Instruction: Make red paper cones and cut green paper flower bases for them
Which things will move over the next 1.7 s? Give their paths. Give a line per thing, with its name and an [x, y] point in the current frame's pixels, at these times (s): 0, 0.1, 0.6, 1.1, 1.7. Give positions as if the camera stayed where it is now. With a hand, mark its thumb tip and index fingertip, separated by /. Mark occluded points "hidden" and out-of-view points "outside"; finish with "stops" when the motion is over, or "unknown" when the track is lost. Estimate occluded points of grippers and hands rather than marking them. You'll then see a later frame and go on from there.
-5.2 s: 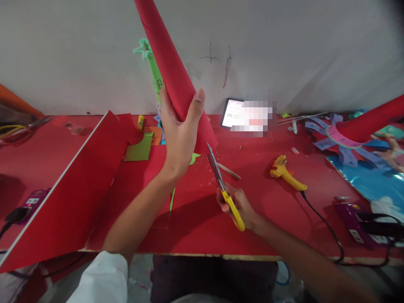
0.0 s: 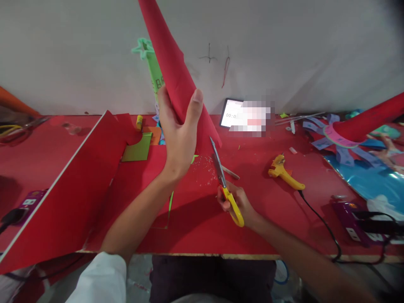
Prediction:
red paper cone: [180, 81] [179, 80] [142, 78] [207, 136] [208, 164]
yellow and red handled scissors: [225, 187] [225, 187] [231, 167] [234, 160] [238, 158]
left hand: [204, 84]/[190, 93] [203, 85]/[190, 93] [148, 65]/[149, 73] [220, 139]/[214, 128] [213, 158]/[212, 157]
right hand: [224, 206]/[220, 200] [225, 205]/[219, 200] [222, 177]/[231, 171] [239, 166]/[242, 159] [244, 164]/[245, 155]

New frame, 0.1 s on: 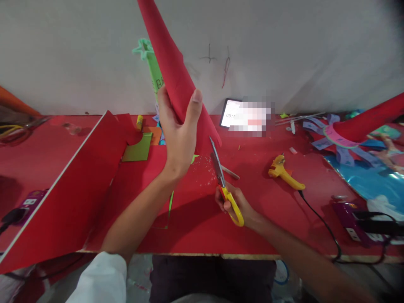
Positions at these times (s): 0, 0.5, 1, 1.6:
red paper cone: [179, 81] [142, 78] [207, 137] [208, 164]
yellow and red handled scissors: [225, 187] [231, 167] [234, 160] [238, 159]
left hand: [203, 86]/[190, 94] [149, 66]/[150, 74] [220, 139]/[214, 129] [213, 158]/[212, 158]
right hand: [225, 205]/[219, 201] [222, 177]/[231, 171] [239, 167]/[242, 159] [244, 164]/[245, 155]

